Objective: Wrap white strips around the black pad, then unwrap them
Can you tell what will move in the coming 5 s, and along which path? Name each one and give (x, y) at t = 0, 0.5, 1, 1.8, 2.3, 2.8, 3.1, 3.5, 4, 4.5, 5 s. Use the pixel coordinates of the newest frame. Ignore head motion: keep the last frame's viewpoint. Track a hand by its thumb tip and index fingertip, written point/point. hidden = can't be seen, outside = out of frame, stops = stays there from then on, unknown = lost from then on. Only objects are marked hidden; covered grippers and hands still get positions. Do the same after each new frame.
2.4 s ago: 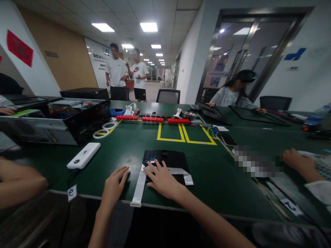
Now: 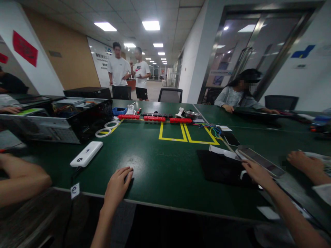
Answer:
black rectangular pad: (227, 167) (226, 168) (194, 167) (170, 169) stops
white ribbon cable strips: (245, 166) (252, 171) (252, 171) (252, 171) (258, 174) (199, 155) (170, 170) (166, 171) stops
left hand: (132, 173)/(134, 170) (132, 173)/(134, 170) (132, 173)/(133, 170) (151, 184)/(152, 170) (150, 182)/(151, 171) (143, 173)/(147, 167) (147, 176)/(151, 168) (165, 189)/(169, 174) (170, 196)/(171, 177) (171, 196)/(169, 176) (168, 193)/(169, 177)
right hand: (243, 161)/(241, 161) (235, 162)/(232, 156) (192, 167)/(191, 158) (188, 165)/(184, 155) (265, 181)/(261, 181) (223, 167)/(213, 158) (188, 173)/(176, 168) (178, 174)/(168, 169) (174, 176)/(165, 170) (176, 178)/(165, 169) (174, 191)/(167, 171)

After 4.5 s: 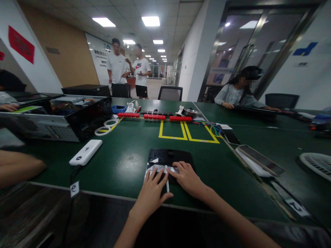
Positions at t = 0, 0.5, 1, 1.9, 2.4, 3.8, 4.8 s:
black rectangular pad: (171, 165) (171, 166) (172, 167) (197, 161) (220, 161) (222, 160) (176, 165)
white ribbon cable strips: (166, 169) (166, 170) (168, 170) (199, 163) (223, 164) (251, 154) (260, 165)
left hand: (171, 194)/(169, 174) (169, 191)/(169, 175) (139, 170)/(142, 163) (134, 171)/(135, 167) (134, 171)/(136, 167) (134, 172)/(136, 167) (143, 173)/(144, 166)
right hand: (176, 176)/(165, 167) (174, 189)/(167, 169) (169, 215)/(157, 202) (185, 170)/(177, 159) (206, 168)/(199, 158) (233, 151)/(231, 149) (166, 172)/(174, 156)

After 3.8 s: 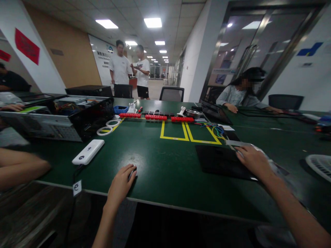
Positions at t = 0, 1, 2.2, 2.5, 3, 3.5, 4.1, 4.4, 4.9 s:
black rectangular pad: (224, 161) (178, 166) (174, 167) stops
white ribbon cable strips: (253, 156) (263, 167) (267, 169) (265, 159) (176, 187) (168, 171) (168, 168) stops
left hand: (136, 172)/(137, 167) (144, 173)/(145, 167) (150, 179)/(152, 170) (150, 178)/(151, 169) (147, 178)/(154, 170) (154, 169)/(158, 164) (154, 166)/(160, 163) (153, 167)/(158, 163) (154, 168)/(158, 160)
right hand: (236, 153)/(233, 150) (167, 172)/(176, 157) (282, 177)/(287, 175) (283, 166)/(281, 163) (198, 182)/(193, 181) (184, 170)/(181, 168) (184, 168)/(181, 167) (183, 168)/(180, 167) (183, 169)/(183, 165)

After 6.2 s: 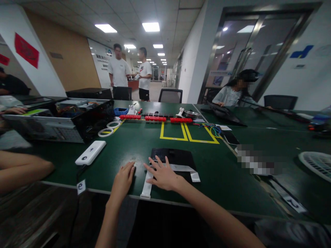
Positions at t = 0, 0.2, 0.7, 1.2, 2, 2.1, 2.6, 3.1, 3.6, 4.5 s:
black rectangular pad: (173, 165) (174, 165) (205, 162) (218, 162) (220, 162) (220, 162) (220, 162) (220, 161) (196, 165) (169, 172)
white ribbon cable strips: (170, 167) (172, 166) (204, 163) (221, 164) (216, 161) (214, 159) (228, 145) (225, 149) stops
left hand: (133, 168)/(136, 163) (135, 170)/(138, 166) (136, 171)/(137, 166) (136, 171)/(137, 166) (136, 171)/(137, 166) (136, 171)/(137, 166) (136, 171)/(138, 166) (136, 171)/(137, 166) (136, 171)/(138, 166) (158, 191)/(159, 172)
right hand: (145, 181)/(143, 164) (150, 180)/(147, 166) (186, 170)/(180, 160) (203, 165)/(195, 158) (238, 168)/(228, 166) (236, 167)/(228, 164) (245, 155)/(247, 159) (216, 162)/(215, 156) (196, 171)/(191, 158) (181, 165)/(179, 155)

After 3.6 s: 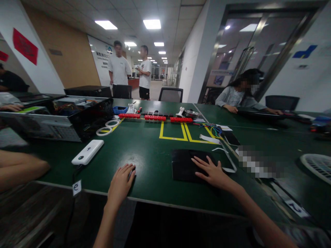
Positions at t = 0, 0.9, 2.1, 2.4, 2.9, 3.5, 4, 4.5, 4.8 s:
black rectangular pad: (195, 166) (168, 174) (170, 170) stops
white ribbon cable strips: (226, 152) (226, 152) (170, 172) (165, 170) (167, 172) stops
left hand: (134, 172)/(136, 166) (157, 192)/(158, 173) (146, 169)/(151, 165) (165, 188)/(168, 175) (171, 195)/(171, 177) (171, 196)/(170, 178) (170, 196)/(170, 178) (140, 166)/(142, 161) (135, 169)/(137, 165)
right hand: (195, 173)/(191, 159) (181, 166)/(178, 156) (189, 172)/(176, 168) (180, 175)/(171, 171) (182, 175)/(172, 172) (182, 182)/(171, 173) (180, 191)/(173, 173) (172, 176)/(165, 166) (154, 183)/(149, 169)

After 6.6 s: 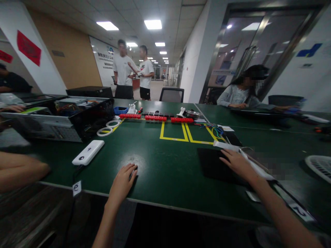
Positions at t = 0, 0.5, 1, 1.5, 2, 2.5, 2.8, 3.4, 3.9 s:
black rectangular pad: (223, 165) (223, 165) (226, 166) (211, 165) (180, 164) (175, 165) (177, 165) (168, 170) (166, 171)
white ribbon cable strips: (243, 157) (243, 157) (245, 161) (239, 162) (235, 172) (235, 166) (237, 166) stops
left hand: (136, 171)/(138, 166) (136, 171)/(138, 166) (137, 171)/(138, 166) (136, 171)/(138, 166) (138, 173)/(139, 167) (141, 175)/(143, 167) (157, 183)/(160, 170) (151, 185)/(155, 177) (149, 186)/(152, 179)
right hand: (223, 156)/(221, 150) (218, 159)/(221, 151) (240, 164)/(240, 166) (225, 161)/(227, 163) (194, 166)/(197, 162) (205, 158)/(211, 153) (218, 155)/(219, 151) (192, 176)/(187, 170) (240, 166)/(233, 162)

